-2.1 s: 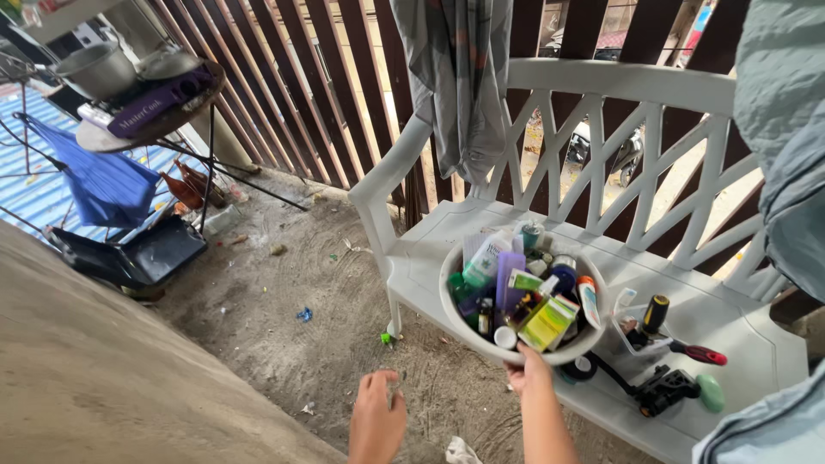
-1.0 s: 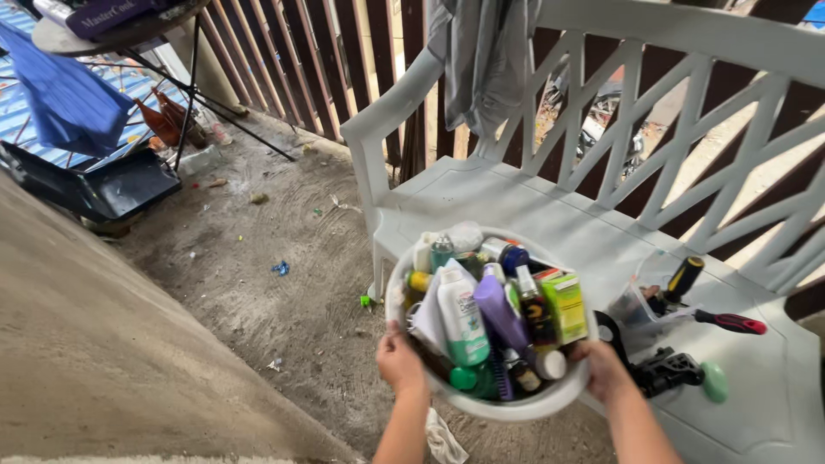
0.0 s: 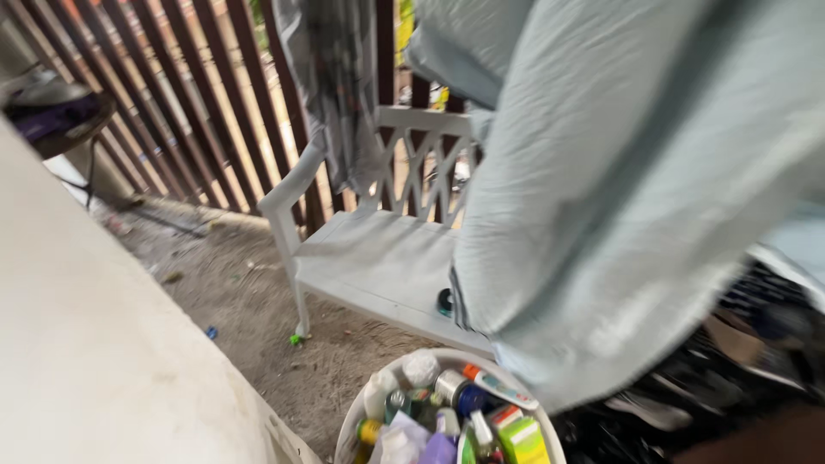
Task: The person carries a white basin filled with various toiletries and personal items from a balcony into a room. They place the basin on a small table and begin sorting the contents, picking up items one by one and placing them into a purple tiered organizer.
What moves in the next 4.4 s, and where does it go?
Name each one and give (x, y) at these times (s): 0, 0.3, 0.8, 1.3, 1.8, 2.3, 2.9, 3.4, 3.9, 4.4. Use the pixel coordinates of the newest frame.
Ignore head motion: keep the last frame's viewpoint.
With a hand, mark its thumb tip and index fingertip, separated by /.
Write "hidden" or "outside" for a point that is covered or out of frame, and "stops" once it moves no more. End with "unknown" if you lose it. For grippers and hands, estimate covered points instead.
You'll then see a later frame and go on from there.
white plastic basin: (449, 432) (486, 375) (524, 339) (505, 311) (486, 347) (474, 322) (491, 343) (468, 352) (509, 359) (391, 307)
green and yellow carton: (523, 442) (563, 396) (629, 348) (611, 311) (583, 336) (574, 314) (594, 367) (552, 362) (600, 371) (461, 296)
cotton swab container: (420, 367) (476, 293) (539, 236) (509, 228) (480, 221) (478, 201) (533, 228) (477, 240) (513, 248) (395, 222)
jar with dark blue lid: (462, 393) (511, 324) (581, 267) (563, 231) (518, 252) (518, 227) (567, 267) (508, 271) (548, 280) (420, 238)
lavender plastic case: (438, 451) (481, 378) (531, 308) (507, 278) (478, 317) (467, 286) (491, 304) (455, 328) (501, 337) (386, 288)
dark spray bottle with white cap: (486, 441) (528, 391) (584, 334) (564, 295) (535, 331) (528, 304) (547, 340) (508, 350) (552, 358) (434, 299)
small teal bottle with silver cap: (397, 405) (441, 298) (439, 278) (437, 255) (435, 228) (437, 200) (495, 214) (437, 239) (473, 249) (363, 224)
white tube with orange cap: (498, 385) (546, 330) (554, 312) (562, 290) (573, 264) (571, 241) (624, 299) (560, 287) (597, 296) (465, 252)
left hand: (369, 394)/(372, 415) (391, 350)/(394, 366) (416, 274)/(428, 287) (394, 252)/(405, 262) (352, 300)/(365, 308) (343, 254)/(357, 275) (396, 245)/(401, 263) (356, 301)/(358, 316) (391, 299)/(392, 324) (299, 286)/(299, 308)
right hand: (566, 431)/(561, 419) (586, 439)/(585, 425) (627, 411)/(633, 389) (613, 375)/(622, 345) (594, 402)/(599, 369) (579, 378)/(583, 348) (579, 434)/(600, 405) (553, 429)/(569, 390) (600, 435)/(613, 395) (478, 348)/(483, 323)

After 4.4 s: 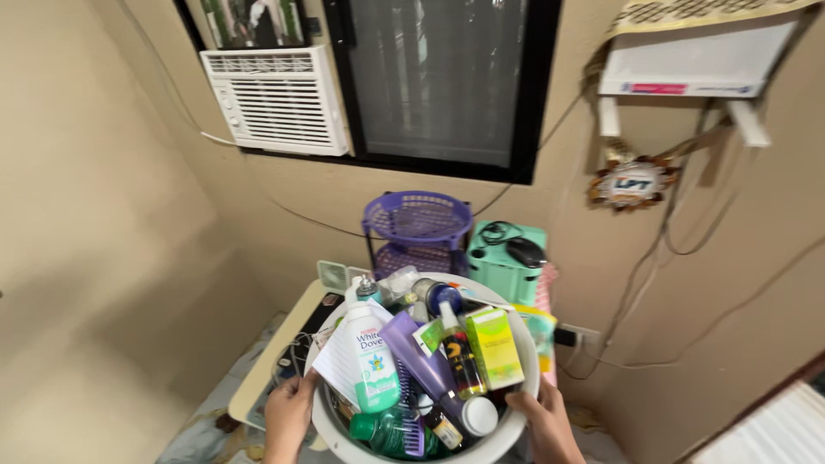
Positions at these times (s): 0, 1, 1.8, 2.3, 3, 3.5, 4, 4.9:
white plastic basin: (423, 374) (319, 346) (310, 349) stops
green and yellow carton: (494, 347) (376, 327) (369, 332) stops
cotton swab container: (400, 282) (322, 276) stops
jar with dark blue lid: (437, 295) (340, 290) (331, 293) stops
lavender plastic case: (416, 354) (313, 335) (305, 342) stops
dark spray bottle with white cap: (460, 354) (357, 331) stops
small teal bottle with silver cap: (369, 291) (294, 289) stops
white tube with orange cap: (474, 299) (399, 284) hidden hidden hidden hidden hidden hidden
left hand: (311, 370)/(314, 395) (251, 356)/(256, 360) (253, 460)/(257, 459) (254, 424)/(257, 421) (280, 408)/(279, 407) outside (584, 425)/(573, 430) (287, 299)/(282, 302)
right hand: (513, 397)/(510, 368) (408, 358)/(409, 359) (311, 462)/(319, 435) (314, 443)/(319, 427) outside outside outside (366, 340)/(364, 332)

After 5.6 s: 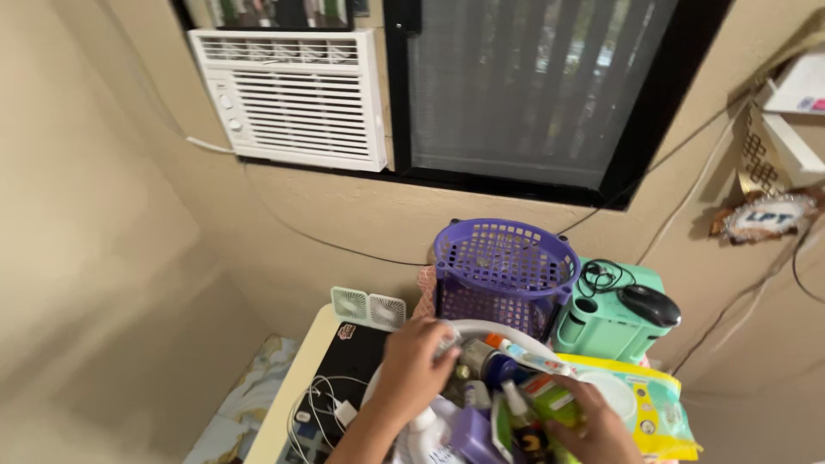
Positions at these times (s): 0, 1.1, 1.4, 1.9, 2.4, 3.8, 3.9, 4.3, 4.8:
green and yellow carton: (557, 406) (529, 400) (509, 378) (491, 368) (510, 359) (462, 221) (466, 220) stops
white and orange medicine box: (538, 384) hidden hidden hidden hidden (543, 388) (558, 390) (539, 305) (504, 215)
left hand: (457, 350)/(450, 338) (509, 414)/(556, 371) (496, 395)/(536, 353) (482, 376)/(513, 317) (504, 367)/(516, 312) (465, 227)/(461, 200) (466, 228)/(466, 199) (470, 227)/(473, 197) (464, 233)/(464, 207)
right hand: (549, 425)/(554, 373) (578, 387)/(566, 376) (552, 368)/(545, 351) (532, 372)/(530, 339) (555, 371)/(599, 336) (545, 423)/(558, 381) (550, 419)/(573, 396) (543, 323)/(587, 280) (501, 222)/(526, 197)

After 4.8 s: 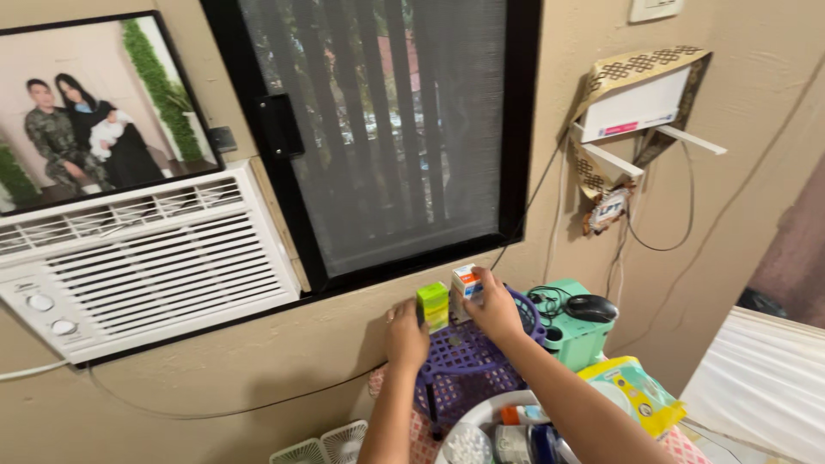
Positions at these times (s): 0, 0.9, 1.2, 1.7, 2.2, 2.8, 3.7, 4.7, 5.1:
cotton swab container: (467, 446) (467, 446) (467, 446) (477, 455) (478, 449) (427, 332) (426, 331) hidden hidden
jar with dark blue lid: (526, 445) (526, 445) (526, 445) (527, 450) (557, 423) (503, 340) (456, 326) stops
left hand: (428, 323)/(416, 298) (427, 325)/(411, 300) (421, 329)/(411, 324) (489, 453)/(488, 414) outside/(475, 417) (438, 349)/(417, 311) (437, 348)/(418, 307) (463, 324)/(443, 305) (461, 327)/(448, 304)
right hand: (464, 298)/(475, 267) (489, 307)/(482, 266) (537, 350)/(528, 343) outside/(545, 428) (576, 424)/(581, 393) (513, 339)/(518, 316) (473, 321)/(473, 296) (479, 347)/(467, 335) (485, 350)/(484, 343)

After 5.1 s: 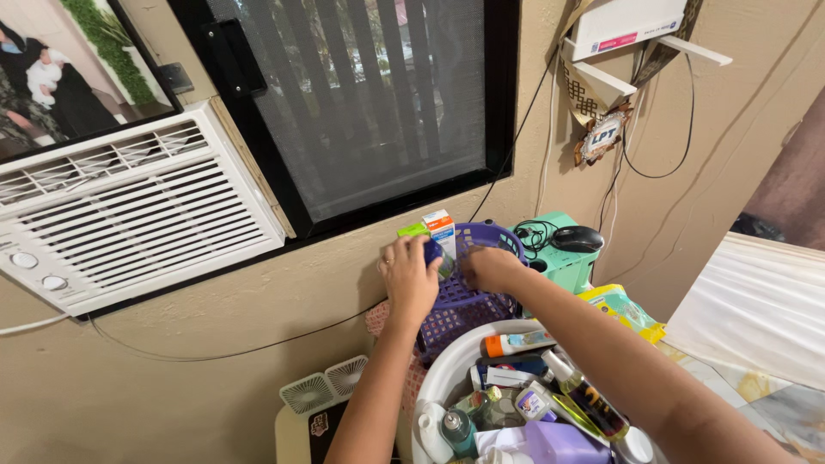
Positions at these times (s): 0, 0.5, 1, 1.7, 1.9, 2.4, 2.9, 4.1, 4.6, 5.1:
lavender plastic case: (565, 443) (565, 443) (565, 443) (565, 443) (565, 443) (565, 443) (547, 412) (583, 303) (595, 303) (595, 303)
dark spray bottle with white cap: (588, 397) (588, 397) (588, 397) (588, 397) (588, 397) (588, 397) (588, 397) (588, 397) (559, 382) (445, 268)
left hand: (441, 262)/(427, 240) (449, 255)/(444, 233) (553, 303)/(553, 290) (391, 265)/(382, 257) (373, 287)/(364, 278) (448, 386)/(436, 374) (479, 423)/(457, 394) (466, 355)/(461, 347) (411, 334)/(404, 336) (432, 372)/(419, 363)
right hand: (469, 284)/(469, 277) (483, 260)/(481, 253) (630, 375)/(631, 368) (488, 278)/(483, 272) (470, 299)/(464, 291) (522, 401)/(510, 393) (559, 433)/(529, 383) (617, 278)/(621, 272) (564, 401)/(551, 367) (442, 271)/(454, 246)

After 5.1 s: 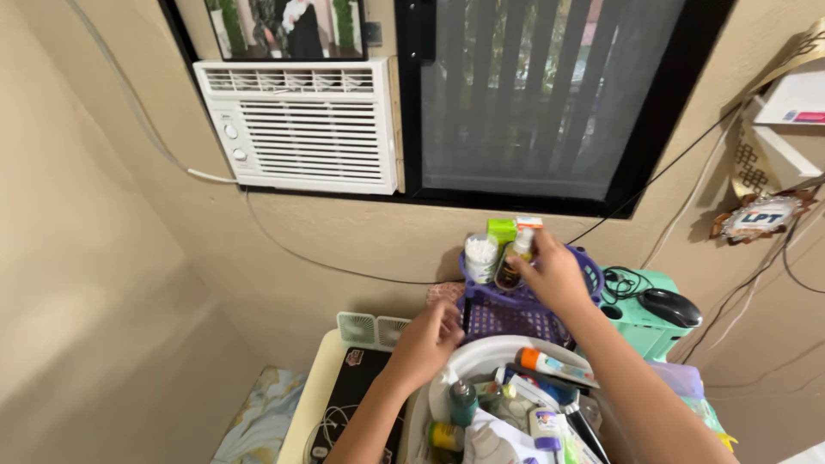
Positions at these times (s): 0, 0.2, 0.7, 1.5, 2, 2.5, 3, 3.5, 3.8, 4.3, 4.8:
dark spray bottle with white cap: (514, 262) (500, 269) (501, 268) (415, 291) (464, 295) hidden hidden hidden hidden hidden hidden
small teal bottle with silver cap: (463, 402) (463, 402) (463, 402) (463, 402) (480, 352) (498, 301) (493, 271) (498, 276) (498, 276) (498, 272) (497, 282)
white tube with orange cap: (554, 367) (554, 367) (554, 367) (554, 367) (554, 367) (554, 367) (554, 367) (550, 368) (556, 346) (524, 273) (527, 281)
left hand: (462, 335)/(455, 324) (453, 386)/(450, 362) (462, 404)/(468, 379) (430, 293)/(426, 293) (469, 308)/(466, 289) (468, 304)/(461, 284) (443, 299)/(436, 287) (457, 340)/(454, 325) (471, 317)/(468, 299) (507, 279)/(501, 258) (450, 332)/(450, 318)
right hand: (510, 262)/(532, 247) (493, 270)/(513, 257) (498, 277)/(519, 244) (471, 350)/(464, 342) (479, 394)/(469, 391) (517, 305)/(519, 291) (495, 268)/(504, 257) (586, 395)/(559, 364) (566, 323)/(563, 314) (526, 259)/(522, 241) (533, 270)/(534, 255)

